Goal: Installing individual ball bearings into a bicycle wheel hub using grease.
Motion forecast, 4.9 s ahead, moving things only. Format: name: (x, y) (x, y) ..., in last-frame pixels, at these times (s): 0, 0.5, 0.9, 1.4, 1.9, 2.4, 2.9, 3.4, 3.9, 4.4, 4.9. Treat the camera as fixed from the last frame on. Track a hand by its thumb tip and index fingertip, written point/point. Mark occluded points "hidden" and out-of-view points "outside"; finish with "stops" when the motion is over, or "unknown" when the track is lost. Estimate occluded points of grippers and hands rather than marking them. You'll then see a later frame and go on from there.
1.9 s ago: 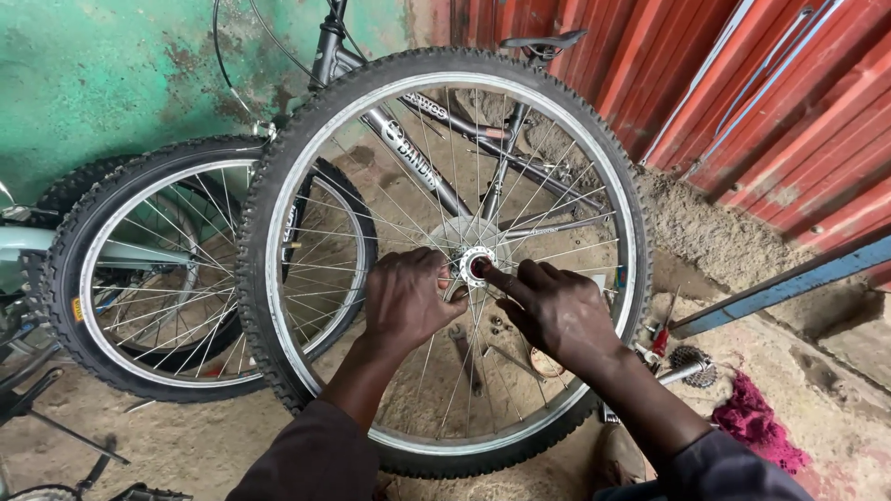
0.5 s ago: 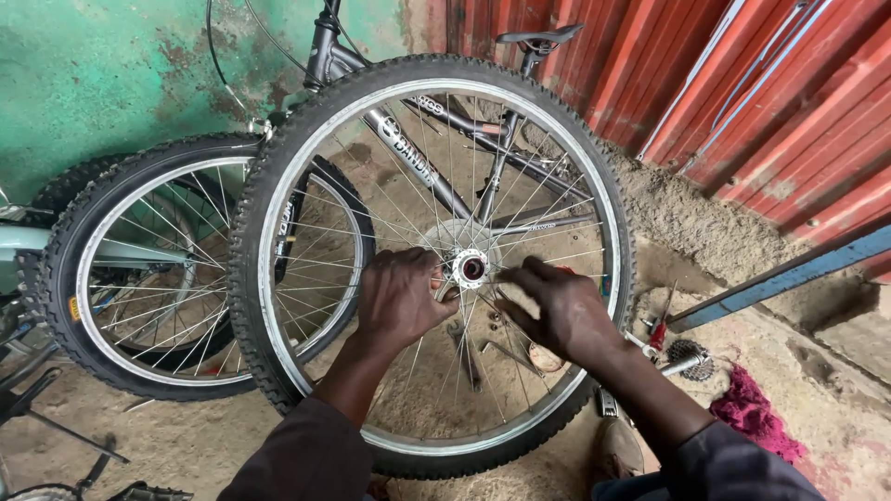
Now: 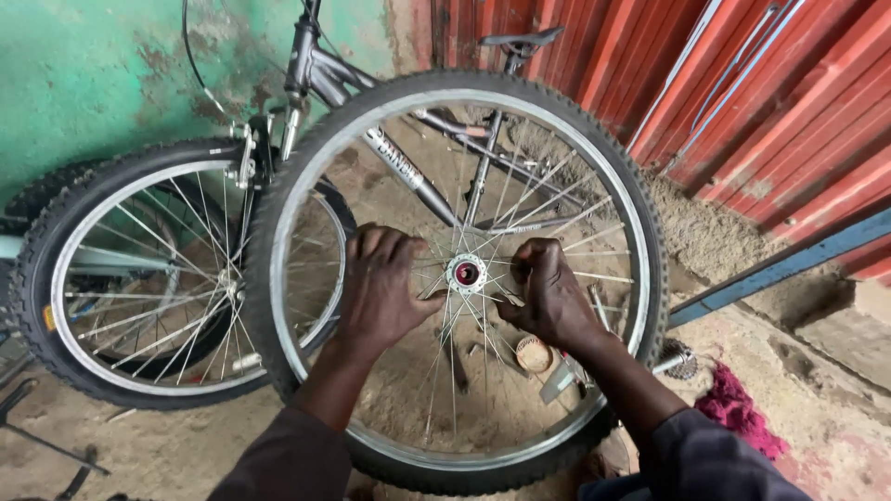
bicycle wheel with knobby tire and open hub: (465, 274) (457, 267) (447, 278) (419, 296) (414, 310) (422, 299) (455, 271) (457, 258) (456, 279) (443, 258) (441, 255)
left hand: (434, 292)/(422, 254) (451, 297)/(425, 284) (452, 300)/(422, 295) (424, 331)/(393, 319) (414, 344)/(387, 330) (422, 329)/(399, 315) (450, 289)/(427, 279) (433, 289)/(413, 253) (455, 308)/(432, 293) (445, 287)/(419, 282) (439, 284)/(415, 283)
right hand: (500, 301)/(522, 260) (472, 297)/(510, 265) (625, 241)/(632, 246) (546, 333)/(558, 303) (542, 322)/(549, 299) (546, 309)/(566, 282) (524, 259)/(558, 225) (510, 270)/(521, 254) (519, 249)/(511, 252) (476, 279)/(482, 254) (457, 294)/(451, 260)

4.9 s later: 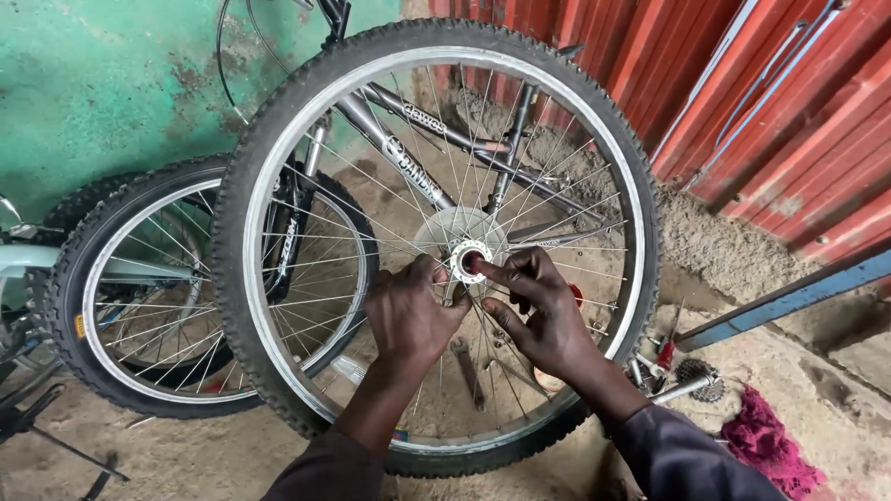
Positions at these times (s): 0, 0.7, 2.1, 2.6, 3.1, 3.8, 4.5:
bicycle wheel with knobby tire and open hub: (465, 259) (467, 261) (453, 286) (463, 293) (462, 293) (461, 294) (430, 307)
left hand: (463, 289)/(438, 289) (465, 289)/(439, 288) (440, 310)/(429, 299) (444, 315)/(434, 303) (451, 314)/(436, 305) (446, 312)/(432, 305) (428, 320)/(412, 313)
right hand: (484, 300)/(478, 264) (481, 308)/(475, 272) (483, 341)/(477, 302) (480, 336)/(477, 298) (483, 332)/(484, 294) (478, 343)/(468, 303) (590, 291)/(610, 283)

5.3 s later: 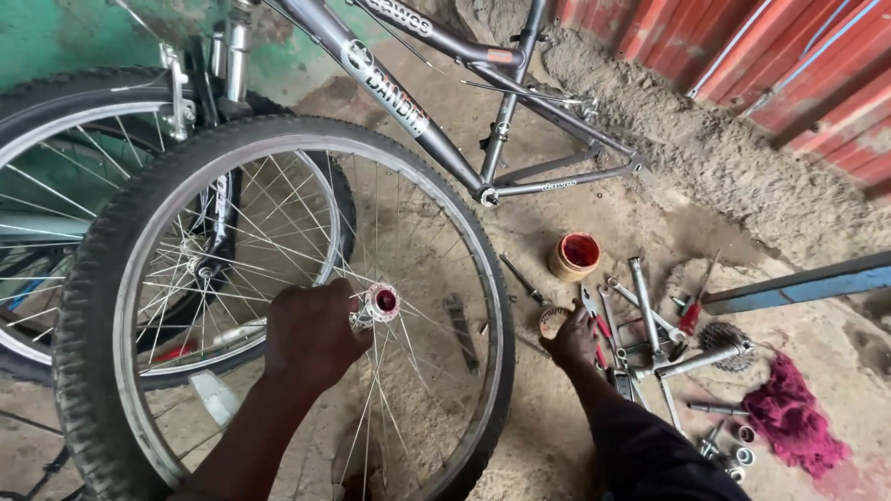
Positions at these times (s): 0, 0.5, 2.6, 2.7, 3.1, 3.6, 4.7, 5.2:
bicycle wheel with knobby tire and open hub: (368, 306) (376, 308) (410, 380) (413, 368) (406, 372) (398, 383) (386, 404) (399, 397)
round orange lid containing ball bearings: (557, 326) (626, 203) (310, 349) (310, 349) (310, 349) (310, 349) (331, 331) (337, 319)
left hand: (368, 326)/(344, 316) (378, 338)/(352, 324) (343, 338)/(336, 371) (370, 353)/(375, 357) (358, 358)/(357, 358) (347, 368)/(328, 368) (317, 303)/(314, 293) (337, 298)/(326, 264)
right hand: (537, 338)/(575, 300) (594, 219)/(671, 158) (467, 274)/(479, 252) (466, 281)/(482, 263) (465, 296)/(479, 273) (485, 326)/(487, 263) (437, 337)/(459, 278) (403, 290)/(496, 234)

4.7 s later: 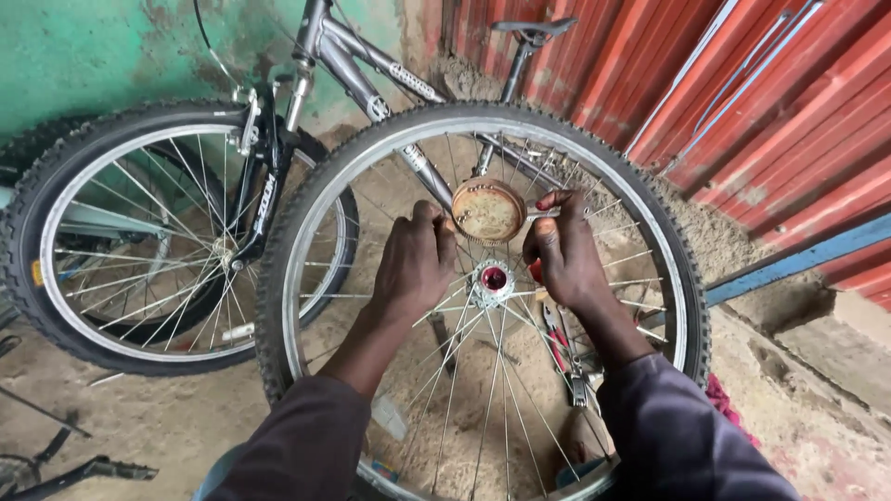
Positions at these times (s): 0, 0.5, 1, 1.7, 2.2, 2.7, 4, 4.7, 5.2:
right hand: (544, 216)/(541, 205) (514, 205)/(566, 177) (527, 210)/(563, 175) (517, 205)/(513, 187) (497, 223)/(479, 195) (491, 222)/(478, 192) (533, 248)/(516, 235) (522, 288)/(498, 281) (540, 312)/(505, 297)

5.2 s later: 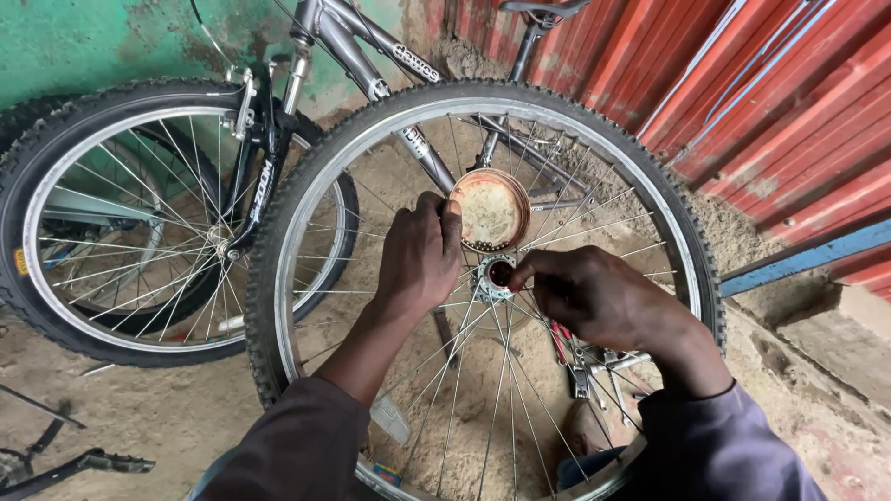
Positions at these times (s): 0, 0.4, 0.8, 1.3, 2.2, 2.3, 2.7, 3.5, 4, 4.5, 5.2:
right hand: (548, 309)/(511, 292) (529, 305)/(499, 289) (532, 308)/(505, 302) (510, 229)/(481, 197) (514, 225)/(491, 202) (529, 225)/(510, 205) (547, 277)/(520, 271) (526, 296)/(512, 293) (531, 299)/(507, 286) (520, 329)/(502, 281) (524, 322)/(493, 280)

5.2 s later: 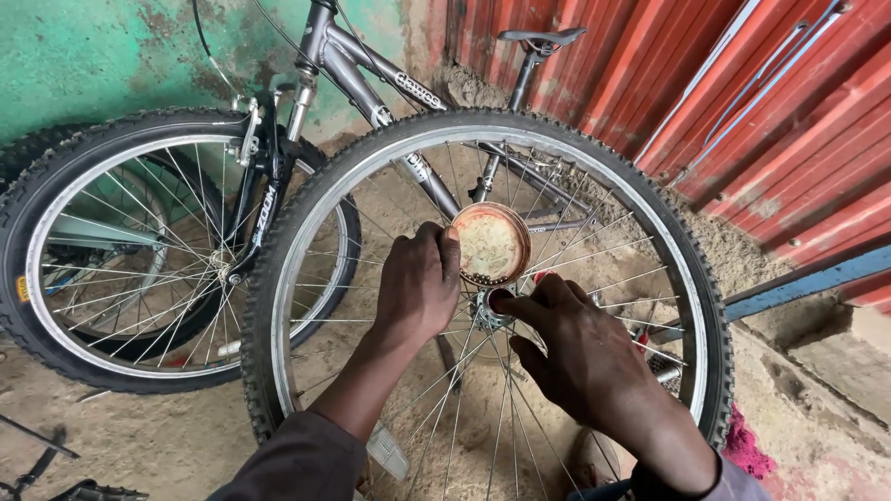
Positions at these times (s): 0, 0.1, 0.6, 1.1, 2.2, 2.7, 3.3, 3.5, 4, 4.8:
right hand: (526, 342)/(494, 301) (523, 341)/(493, 301) (526, 341)/(498, 304) (524, 338)/(505, 304) (505, 335)/(502, 310) (498, 342)/(497, 317) (491, 318)/(491, 264) (465, 324)/(470, 256) (457, 324)/(460, 261) (545, 304)/(520, 279)

